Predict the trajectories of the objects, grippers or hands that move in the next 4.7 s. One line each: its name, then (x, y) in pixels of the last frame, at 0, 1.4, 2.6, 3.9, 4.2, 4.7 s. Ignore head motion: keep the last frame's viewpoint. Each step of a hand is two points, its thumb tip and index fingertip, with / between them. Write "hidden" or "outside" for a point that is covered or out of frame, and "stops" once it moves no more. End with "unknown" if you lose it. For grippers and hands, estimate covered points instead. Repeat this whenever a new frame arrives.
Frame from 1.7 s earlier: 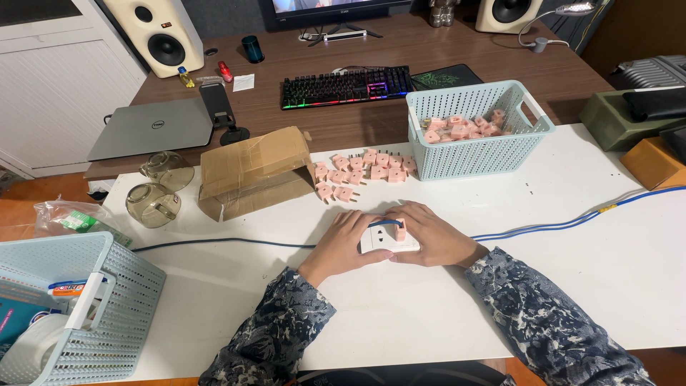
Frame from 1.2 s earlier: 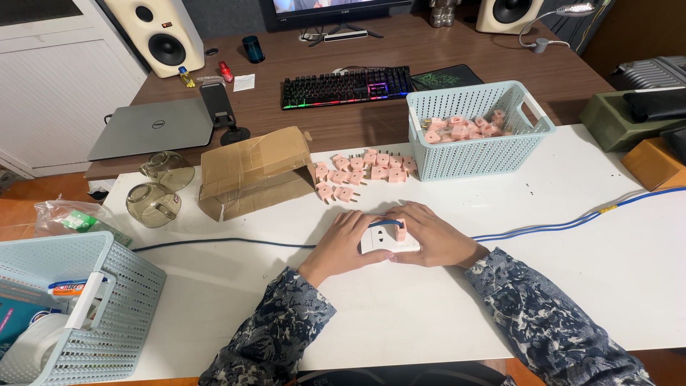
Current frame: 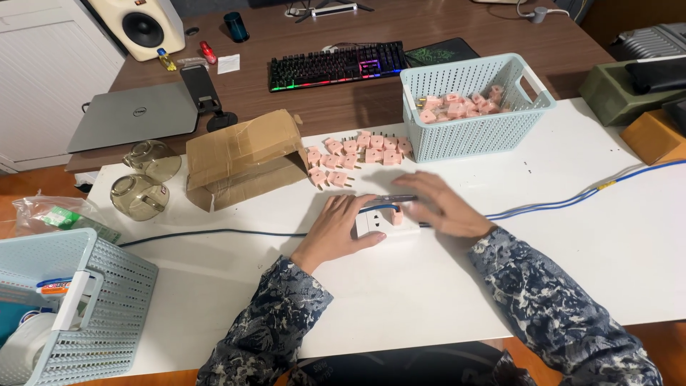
pink plug with dark blue cord: (398, 216) (398, 216) (394, 206) (352, 180) (351, 188) (346, 185)
clear-handled tester screwdriver: (392, 198) (380, 187) (383, 187) (383, 187) (390, 184) (405, 209)
left hand: (383, 240)/(374, 197) (380, 237)/(372, 199) (383, 238)/(371, 202) (320, 192)/(323, 187) (330, 196)/(329, 191) (327, 192)/(326, 191)
right hand: (401, 212)/(391, 185) (402, 194)/(398, 183) (386, 210)/(384, 201) (406, 188)/(402, 172) (407, 185)/(405, 178) (403, 241)/(403, 198)

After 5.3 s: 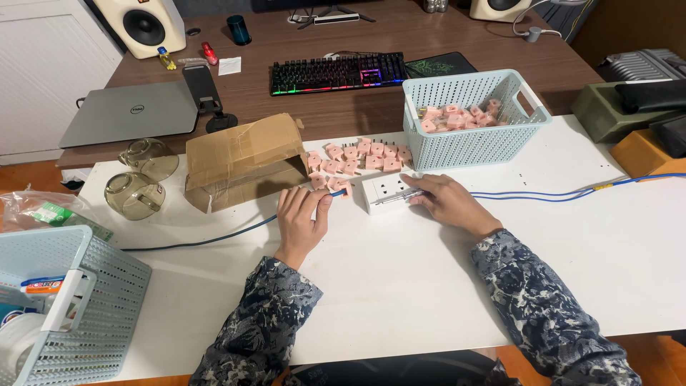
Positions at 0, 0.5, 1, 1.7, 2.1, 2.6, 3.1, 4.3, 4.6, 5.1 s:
pink plug with dark blue cord: (347, 191) (351, 193) (367, 201) (383, 209) (380, 211) (372, 220) (380, 231) stops
clear-handled tester screwdriver: (401, 195) (396, 185) (404, 191) (402, 200) (384, 208) (384, 213) (379, 195) (393, 214) (389, 215) (378, 217)
left hand: (331, 197)/(328, 195) (335, 197)/(333, 197) (350, 206)/(349, 206) (362, 213)/(357, 213) (359, 215)/(352, 219) (365, 220)/(373, 213) (381, 237)/(377, 224) (383, 240)/(375, 231) stops
right hand: (406, 202)/(402, 179) (403, 193)/(403, 175) (386, 203)/(383, 198) (382, 212)/(396, 214) (377, 215)/(394, 213) (372, 226)/(379, 207) (398, 196)/(385, 195) (392, 222)/(394, 206) (390, 226)/(395, 206) (380, 224)/(381, 207)

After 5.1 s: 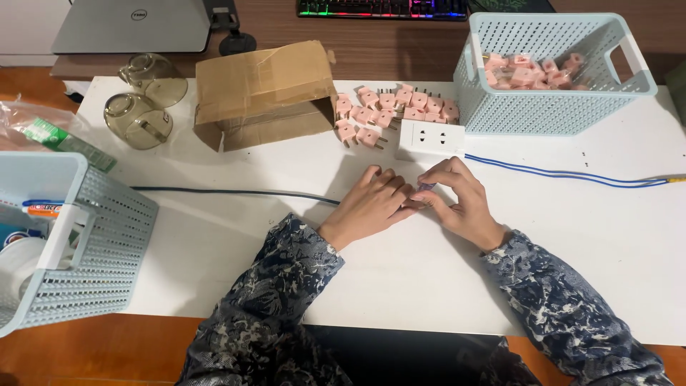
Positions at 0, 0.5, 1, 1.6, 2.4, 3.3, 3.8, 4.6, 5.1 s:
right hand: (418, 195)/(423, 176) (418, 189)/(420, 174) (424, 190)/(417, 178) (431, 188)/(423, 166) (436, 181)/(428, 159) (424, 193)/(421, 171) (432, 188)/(427, 166) (430, 190)/(421, 168) (426, 194)/(417, 171)

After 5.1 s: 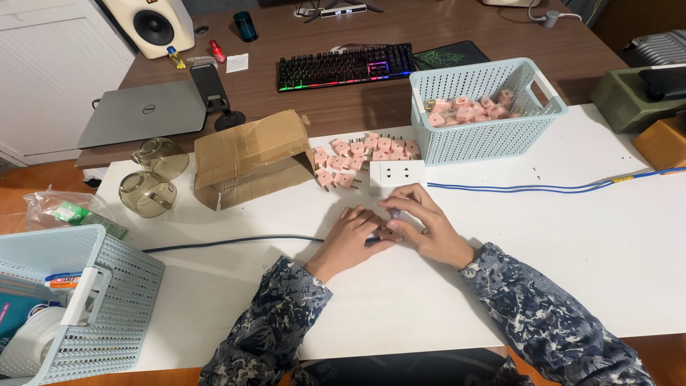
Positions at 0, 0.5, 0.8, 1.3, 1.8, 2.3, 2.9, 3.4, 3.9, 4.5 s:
pink plug with dark blue cord: (388, 235) (390, 232) (390, 234) (389, 234) (389, 234) (391, 232) (380, 228) (364, 212) (362, 209) (373, 220)
clear-handled tester screwdriver: (393, 218) (395, 216) (394, 216) (394, 214) (392, 217) (413, 197) (422, 211) (420, 236) (407, 236) (411, 223)
left hand: (394, 244)/(382, 231) (393, 244)/(380, 231) (393, 244)/(382, 231) (392, 245)/(383, 232) (392, 245)/(382, 234) (391, 240)/(387, 228) (376, 222)/(379, 211) (355, 204)/(358, 195) (352, 203)/(355, 194) (363, 211)/(366, 202)
right hand: (392, 220)/(380, 201) (399, 215)/(386, 197) (398, 216)/(386, 199) (394, 218)/(385, 197) (392, 223)/(382, 204) (416, 199)/(411, 175) (407, 212)/(401, 208) (394, 243)/(389, 242) (386, 239)/(378, 233) (384, 231)/(381, 208)

